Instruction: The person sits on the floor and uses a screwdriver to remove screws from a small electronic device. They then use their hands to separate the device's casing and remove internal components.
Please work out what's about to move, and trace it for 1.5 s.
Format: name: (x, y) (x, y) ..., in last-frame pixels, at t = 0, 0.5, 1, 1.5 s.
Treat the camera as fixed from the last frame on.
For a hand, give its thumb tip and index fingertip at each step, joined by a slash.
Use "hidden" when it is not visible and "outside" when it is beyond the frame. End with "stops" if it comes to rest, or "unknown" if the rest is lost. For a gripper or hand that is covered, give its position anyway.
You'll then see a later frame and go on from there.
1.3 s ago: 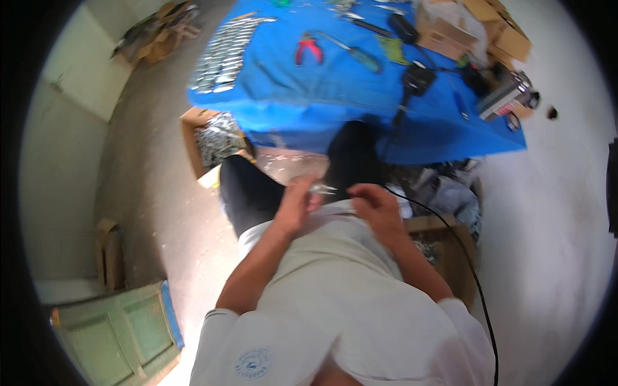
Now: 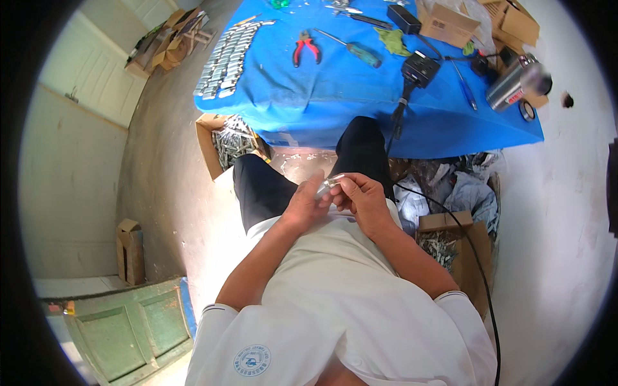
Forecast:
small silver metal component with prongs: (326, 186) (315, 185) (324, 178) (317, 173)
left hand: (319, 170)/(326, 189) (306, 169)/(321, 193) (324, 184)/(327, 201) (314, 178)/(320, 200)
right hand: (343, 180)/(334, 180) (329, 170)/(322, 169) (333, 168)/(329, 166) (335, 138)/(334, 139)

